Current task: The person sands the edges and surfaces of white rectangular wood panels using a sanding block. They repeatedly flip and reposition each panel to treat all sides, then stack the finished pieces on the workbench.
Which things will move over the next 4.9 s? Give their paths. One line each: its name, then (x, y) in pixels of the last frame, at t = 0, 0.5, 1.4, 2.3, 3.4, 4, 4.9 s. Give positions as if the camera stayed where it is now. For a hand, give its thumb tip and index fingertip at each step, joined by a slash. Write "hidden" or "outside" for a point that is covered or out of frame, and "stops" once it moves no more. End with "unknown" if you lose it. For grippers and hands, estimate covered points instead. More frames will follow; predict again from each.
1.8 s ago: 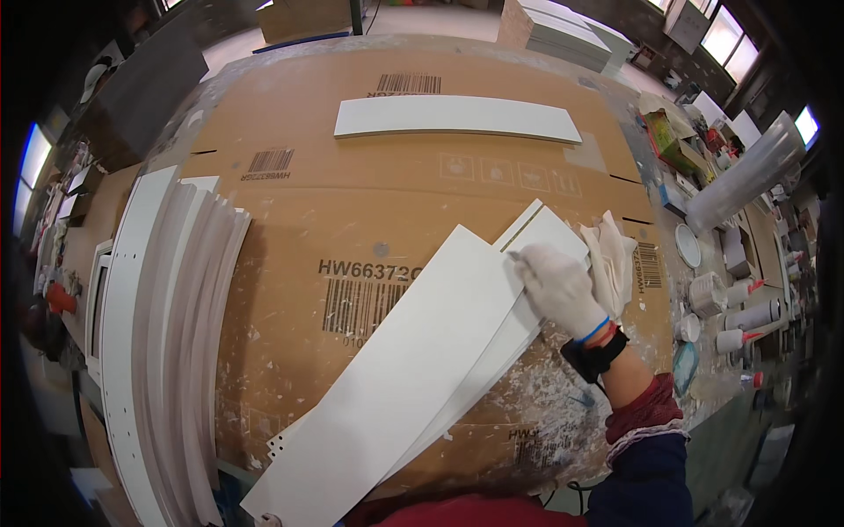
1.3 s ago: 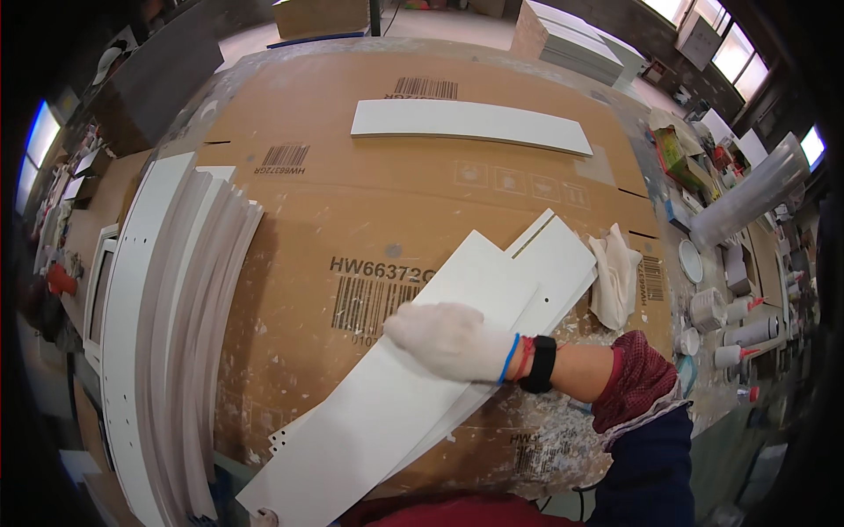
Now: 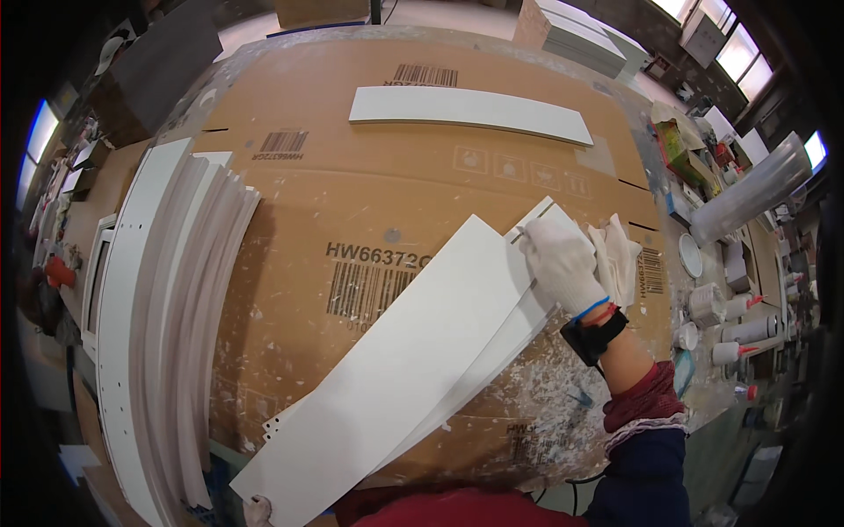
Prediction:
thin metal scraper blade: (521, 231) (492, 266) (494, 263) (445, 283) (554, 232) (475, 233) (411, 379)
left hand: (259, 494)/(259, 482) (261, 498)/(259, 483) (263, 497)/(270, 491) (259, 494)/(272, 492) (242, 485)/(259, 480) (246, 486)/(262, 480) (253, 493)/(263, 484)
right hand: (527, 242)/(531, 239) (501, 278)/(509, 274) (504, 275)/(506, 272) (462, 296)/(459, 288) (555, 243)/(556, 233) (486, 250)/(485, 240) (440, 385)/(433, 377)

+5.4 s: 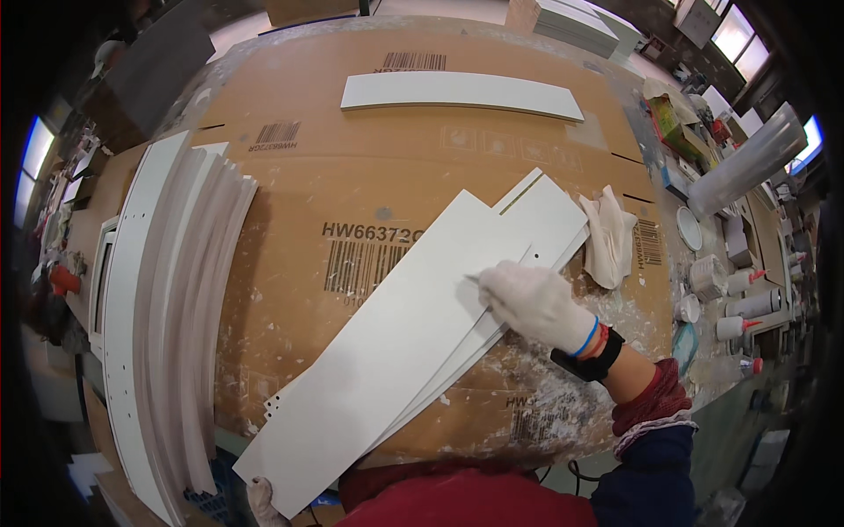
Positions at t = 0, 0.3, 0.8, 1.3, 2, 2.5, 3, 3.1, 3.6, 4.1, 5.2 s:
white wood panel with groove and drilled holes: (394, 343) (397, 341) (393, 343) (364, 343) (360, 316) (404, 332) (410, 335) (404, 336) (412, 340) (403, 354) (366, 397)
thin metal scraper blade: (473, 279) (461, 272) (505, 206) (536, 238) (541, 241) (372, 393) (535, 181) hidden hidden hidden hidden
left hand: (256, 475)/(265, 471) (235, 471)/(228, 453) (277, 477)/(263, 463) (282, 505)/(262, 483) (246, 474)/(254, 452) (276, 470)/(291, 455) (279, 470)/(287, 455) (280, 476)/(292, 458) (284, 473)/(287, 457) (295, 480)/(305, 465) (294, 474)/(293, 448)
right hand: (486, 289)/(492, 285) (471, 288)/(475, 279) (515, 227)/(514, 218) (539, 245)/(541, 245) (541, 252)/(541, 251) (401, 401)/(394, 391) (536, 195)/(542, 185) (429, 284)/(424, 272) (503, 177)/(499, 173) (422, 369)/(407, 361) (344, 482)/(335, 476)

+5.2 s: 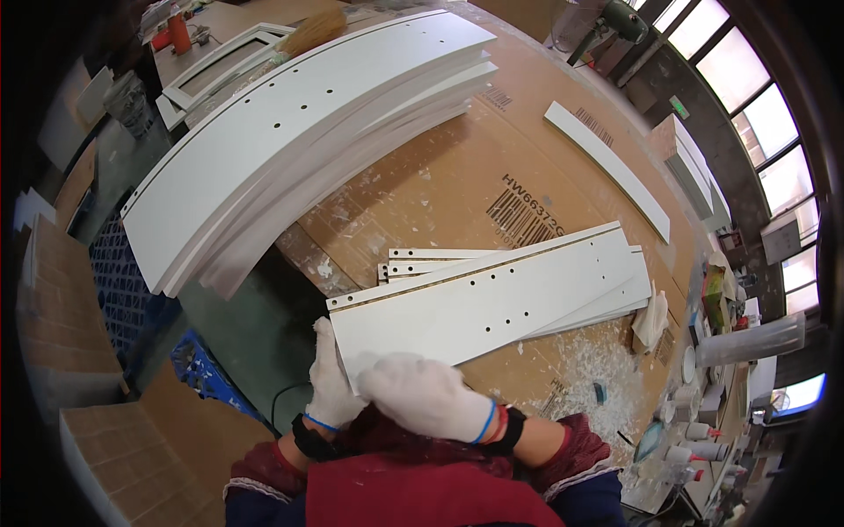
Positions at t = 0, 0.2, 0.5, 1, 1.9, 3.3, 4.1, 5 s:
white wood panel with groove and drilled holes: (494, 300) (484, 298) (470, 307) (483, 303) (512, 295) (491, 292) (499, 293) (478, 311)
thin metal scraper blade: hidden (551, 245) (551, 239) (556, 275) (560, 342) (562, 358) stops
small blue sanding block: (600, 391) (600, 391) (600, 391) (600, 391) (600, 391) hidden (606, 384) (627, 219)
left hand: (350, 339)/(358, 315) (364, 355)/(377, 346) (393, 384)/(398, 381) (383, 376)/(393, 362) (364, 369)/(371, 360) (323, 371)/(333, 350) (343, 352)/(351, 350) (311, 371)/(312, 358)
right hand: (392, 375)/(385, 366) (545, 260)/(549, 254) (545, 248)/(551, 249) (321, 374)/(315, 364) (564, 345)/(562, 350) (601, 304)/(590, 313) (601, 391)/(607, 383) (620, 217)/(622, 219)

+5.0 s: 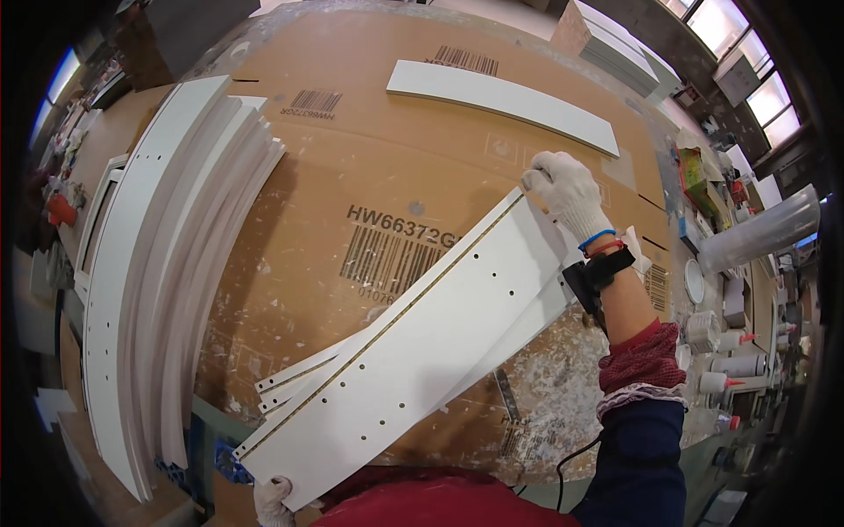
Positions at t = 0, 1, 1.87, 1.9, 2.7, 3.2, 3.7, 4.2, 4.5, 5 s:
white wood panel with groove and drilled holes: (415, 343) (411, 343) (407, 342) (406, 342) (403, 359) (386, 371) (385, 376) (359, 404) (334, 429) (334, 450)
small blue sanding block: (538, 175) (543, 175) hidden hidden (599, 253) (599, 229) (605, 236) (573, 306) (478, 391) (422, 484)
left hand: (281, 475)/(281, 459) (281, 477)/(292, 467) (272, 470)/(279, 450) (271, 473)/(280, 452) (223, 466)/(263, 472) (227, 471)/(273, 469) (243, 459)/(281, 455) (272, 465)/(310, 475) (264, 472)/(305, 479) (280, 486)/(312, 473)
right hand: (528, 175)/(535, 173) (534, 174)/(540, 173) (540, 162)/(546, 160) (542, 162)/(547, 160) (611, 254)/(607, 234) (599, 221)/(597, 215) (604, 217)/(602, 212) (600, 290)/(582, 268) (511, 369)/(491, 342) (457, 453)/(438, 425)

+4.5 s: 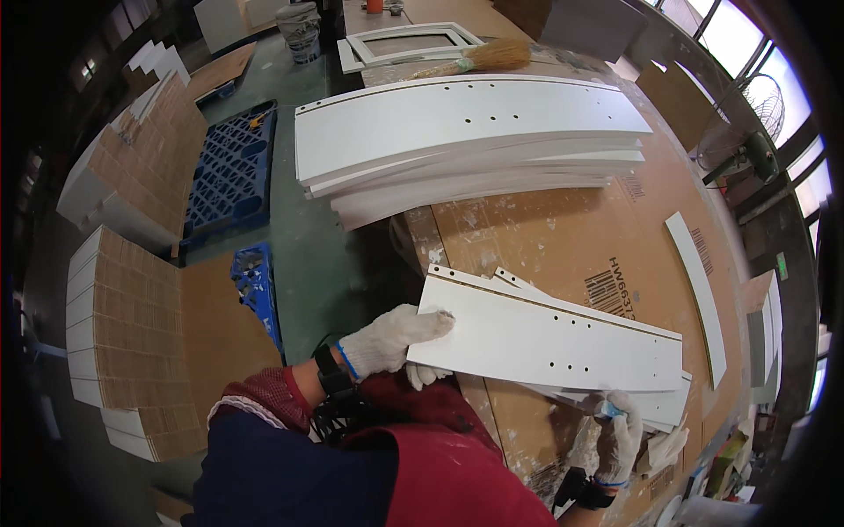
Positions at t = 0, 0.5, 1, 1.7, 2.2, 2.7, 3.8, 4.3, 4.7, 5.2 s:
white wood panel with groove and drilled holes: (570, 343) (601, 340) (605, 350) (608, 354) (608, 356) (606, 360) (461, 94) (454, 99) (471, 76) (471, 76)
white wood panel with groove and drilled holes: (633, 399) (633, 399) (633, 399) (633, 399) (633, 399) (633, 399) (633, 399) (633, 399) (633, 399) (609, 375)
small blue sanding block: (611, 408) (591, 415) (491, 414) (474, 402) (479, 400) (521, 419) (552, 421) (557, 418) (570, 426) (608, 475)
left hand: (451, 315)/(452, 353) (488, 336)/(490, 354) (505, 353)/(505, 350) (505, 357)/(504, 353) (505, 360)/(504, 355) (506, 360)/(505, 367) (304, 102)/(321, 109) (325, 120)/(317, 168) (305, 100)/(286, 134) (464, 317)/(451, 292)
right hand: (621, 417)/(616, 398) (586, 428)/(590, 403) (475, 423)/(493, 401) (465, 414)/(484, 393) (469, 412)/(487, 394) (513, 427)/(529, 412) (558, 427)/(564, 413) (562, 425)/(567, 409) (578, 433)/(583, 419) (597, 477)/(614, 470)

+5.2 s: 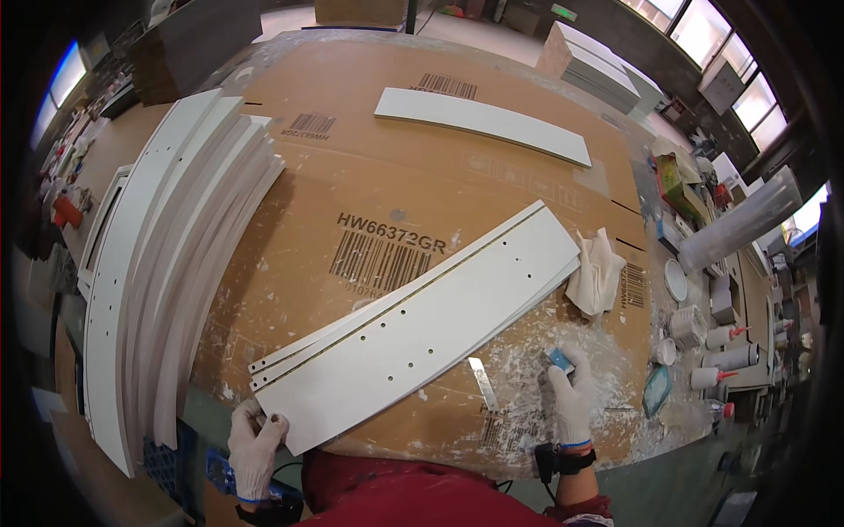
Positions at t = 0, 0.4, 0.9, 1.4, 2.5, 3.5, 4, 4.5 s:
white wood panel with groove and drilled holes: (425, 329) (427, 326) (427, 327) (426, 323) (451, 298) (448, 287) stops
thin metal scraper blade: (483, 382) (483, 382) (458, 387) (515, 328) (568, 227) (458, 234) (476, 261) (601, 220)
small blue sanding block: (561, 360) (576, 335) stops
left hand: (277, 418)/(261, 402) (277, 410)/(236, 376) (353, 434)/(306, 362) (327, 461)/(291, 393) (349, 436)/(314, 366) (367, 423)/(328, 356) stops
right hand: (551, 374)/(563, 348) (506, 398)/(517, 376) (468, 411)/(476, 404) (508, 364)/(508, 355) (569, 250)/(574, 245) (494, 245)/(493, 238) (501, 289)/(503, 285) (598, 237)/(602, 237)

